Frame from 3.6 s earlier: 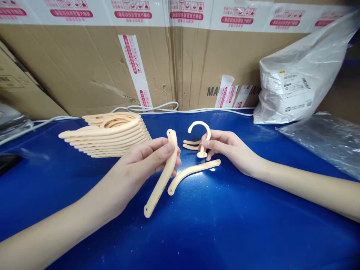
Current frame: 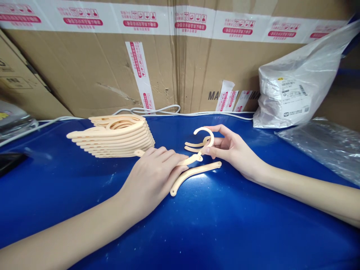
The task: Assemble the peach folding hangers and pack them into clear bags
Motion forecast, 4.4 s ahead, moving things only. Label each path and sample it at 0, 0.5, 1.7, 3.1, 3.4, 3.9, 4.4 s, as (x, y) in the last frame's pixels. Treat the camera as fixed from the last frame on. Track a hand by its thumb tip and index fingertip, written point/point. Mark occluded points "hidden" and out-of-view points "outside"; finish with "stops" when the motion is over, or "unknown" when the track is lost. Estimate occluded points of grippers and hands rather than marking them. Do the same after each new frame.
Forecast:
peach hanger hook: (211, 137) (201, 132) (181, 139) (185, 137) (185, 139) (192, 145) (192, 146)
peach curved hanger arm: (184, 161) (176, 165) (154, 192) (159, 189) (159, 188) (117, 184) (122, 178)
peach curved hanger arm: (193, 171) (193, 171) (198, 165) (199, 173) (199, 172) (204, 167) (203, 151)
left hand: (185, 165)/(188, 164) (182, 167)/(191, 157) (180, 153)/(188, 156) (187, 162)/(192, 160) (186, 161)/(192, 163) (189, 173)/(177, 183) (191, 179)/(189, 179)
right hand: (200, 150)/(201, 132) (196, 174)/(197, 157) (201, 170)/(195, 166) (200, 178)/(197, 172) (199, 177)/(196, 172) (197, 175)/(197, 163) (202, 164)/(199, 153)

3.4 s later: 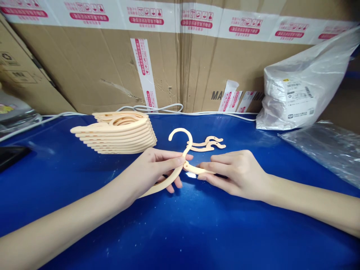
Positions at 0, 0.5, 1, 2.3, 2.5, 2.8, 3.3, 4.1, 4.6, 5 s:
peach hanger hook: (189, 137) (196, 143) (196, 144) (221, 157) (222, 158) hidden hidden (220, 143) (214, 141) (214, 142)
peach curved hanger arm: (162, 185) (120, 180) (125, 174) (225, 169) (226, 169) (225, 167) (218, 168) (213, 158) (208, 160) (208, 164)
peach curved hanger arm: (201, 171) (207, 166) (207, 150) (216, 153) (216, 154) (217, 153) (212, 154) (222, 139) (219, 133) (219, 133)
small peach notched hanger extension: (206, 141) (206, 141) (206, 141) (206, 141) (217, 138) (221, 138) (219, 139) (206, 144) (193, 150) (199, 158)
left hand: (189, 159)/(195, 161) (193, 171)/(180, 181) (195, 177)/(192, 177) (197, 156)/(201, 151) (208, 138)/(212, 138) (217, 136)/(213, 137) (215, 138)/(211, 139) (186, 146)/(187, 153) (190, 154)/(190, 160) (196, 162)/(198, 164)
right hand: (202, 176)/(199, 170) (200, 174)/(201, 161) (207, 162)/(203, 151) (228, 150)/(221, 152) (225, 153)/(227, 155) (229, 174)/(227, 172) (222, 169)/(220, 171) (220, 161)/(214, 158) (214, 162)/(209, 159) (211, 166)/(210, 162)

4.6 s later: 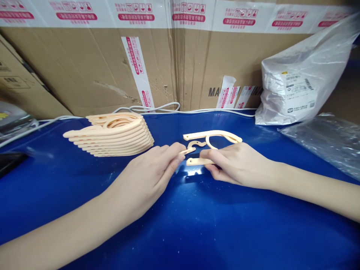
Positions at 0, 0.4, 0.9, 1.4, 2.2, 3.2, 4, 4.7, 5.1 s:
peach hanger hook: (208, 141) (207, 142) (208, 141) (205, 146) (202, 151) (202, 147) (196, 145) (196, 139) (196, 139)
peach curved hanger arm: (202, 161) (202, 165) (201, 163) (200, 166) (200, 168) (200, 171) (205, 167) (205, 176) (206, 176)
peach curved hanger arm: (213, 133) (213, 133) (213, 133) (210, 138) (207, 144) (206, 139) (196, 137) (198, 131) (199, 130)
small peach notched hanger extension: (183, 152) (190, 161) (184, 162) (184, 167) (183, 172) hidden hidden (139, 158) (171, 143)
left hand: (182, 157)/(183, 162) (188, 165)/(192, 166) (188, 169)/(180, 170) (183, 171)/(173, 175) (187, 173)/(174, 172) (195, 179)/(179, 180) (185, 172)/(173, 180) (196, 199)/(180, 185) (177, 183)/(190, 182)
right hand: (208, 163)/(204, 160) (204, 168)/(204, 163) (203, 168)/(200, 161) (203, 170)/(197, 164) (202, 173)/(198, 172) (202, 174)/(195, 171) (209, 144)/(204, 149) (213, 148)/(200, 143) (213, 146)/(201, 142)

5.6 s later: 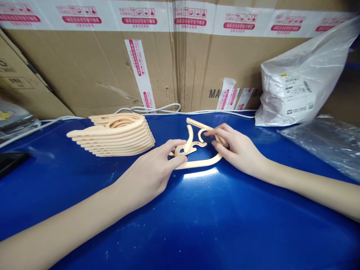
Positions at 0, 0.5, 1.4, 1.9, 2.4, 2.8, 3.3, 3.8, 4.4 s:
peach hanger hook: (200, 135) (199, 134) (197, 136) (192, 156) (190, 153) (189, 154) (187, 157) (182, 161) hidden
peach curved hanger arm: (198, 164) (197, 167) (199, 164) (191, 169) (184, 174) (185, 180) (184, 180) (179, 149) (181, 142)
peach curved hanger arm: (206, 127) (207, 127) (202, 127) (196, 145) (197, 154) (197, 157) (197, 160) (183, 170) (189, 171)
small peach notched hanger extension: (188, 141) (195, 153) (187, 157) (196, 160) (178, 151) (180, 151) (181, 152) (183, 152) hidden
small peach notched hanger extension: (193, 148) (193, 148) (193, 148) (193, 148) (193, 148) (195, 145) (198, 151) (214, 156) (215, 157)
left hand: (171, 161)/(186, 162) (185, 170)/(186, 166) (182, 165)/(187, 160) (179, 161)/(182, 149) (181, 163)/(183, 153) (183, 166)/(181, 159) (180, 162)/(179, 158) (172, 157)/(175, 157) (192, 173)/(189, 166)
right hand: (214, 143)/(205, 137) (212, 145)/(203, 136) (214, 141)/(202, 141) (207, 156)/(195, 152) (208, 160)/(195, 159) (207, 163)/(192, 163) (203, 153)/(201, 150) (213, 147)/(200, 150) (208, 146)/(215, 146)

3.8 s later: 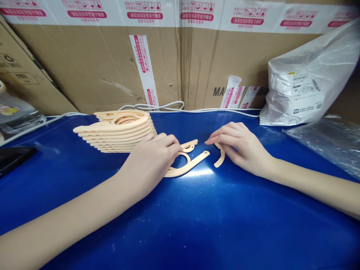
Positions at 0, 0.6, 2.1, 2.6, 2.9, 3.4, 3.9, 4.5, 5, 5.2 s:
peach hanger hook: (187, 157) hidden hidden hidden hidden hidden hidden (191, 140) (193, 139) (202, 149)
peach curved hanger arm: (184, 146) (188, 139) (192, 141) (191, 140) (192, 140) (194, 142) (196, 144) (185, 133) (178, 134) (178, 151)
peach curved hanger arm: (188, 167) (196, 168) (195, 158) (195, 157) (196, 157) (197, 158) (198, 160) (190, 170) (193, 174) (207, 166)
small peach notched hanger extension: (188, 149) hidden hidden hidden hidden hidden hidden (190, 133) (186, 131) (185, 135)
small peach notched hanger extension: (221, 154) (222, 154) (213, 150) (215, 151) (215, 153) (215, 155) (217, 159) (198, 160) (204, 177) (206, 163)
left hand: (178, 153)/(180, 153) (199, 170)/(195, 162) (192, 161)/(189, 166) (192, 161)/(194, 163) (191, 162)/(200, 156) (192, 163)/(202, 152) (193, 165)/(203, 154) (189, 150)/(188, 153) (184, 148)/(188, 141) (170, 153)/(192, 140)
right hand: (219, 144)/(206, 147) (214, 144)/(221, 143) (213, 150)/(213, 160) (209, 157)/(208, 159) (209, 158)/(211, 160) (211, 159)/(216, 158) (212, 164)/(217, 162) (212, 176)/(206, 183) (219, 193)/(215, 188) (226, 163)/(211, 162)

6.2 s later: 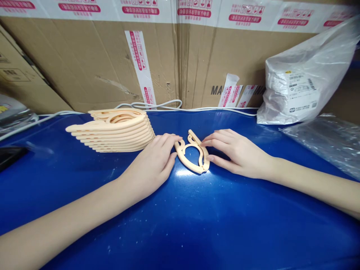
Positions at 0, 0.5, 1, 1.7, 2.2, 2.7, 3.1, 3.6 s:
peach hanger hook: (197, 148) (185, 153) (187, 151) (185, 152) (98, 78) (99, 101) (102, 103) (105, 110)
peach curved hanger arm: (186, 163) (192, 171) (195, 173) (196, 175) (114, 98) (112, 112) (114, 114) (114, 119)
peach curved hanger arm: (204, 151) (200, 150) (200, 142) (200, 142) (120, 62) (117, 93) (119, 96) (120, 102)
small peach notched hanger extension: (182, 145) (179, 159) (178, 165) (180, 168) (77, 81) (85, 104) (88, 107) (90, 115)
small peach notched hanger extension: (192, 140) (183, 148) hidden hidden (83, 66) (89, 94) (93, 98) (96, 106)
left hand: (175, 152)/(184, 142) (183, 170)/(189, 143) (197, 179)/(191, 141) (199, 181)/(190, 137) (116, 113)/(113, 59) (114, 112)/(111, 94) (114, 115)/(115, 96) unknown
right hand: (208, 157)/(200, 149) (217, 168)/(194, 144) (209, 152)/(218, 160) (212, 146)/(220, 161) (216, 126)/(211, 140) (214, 130)/(210, 141) stops

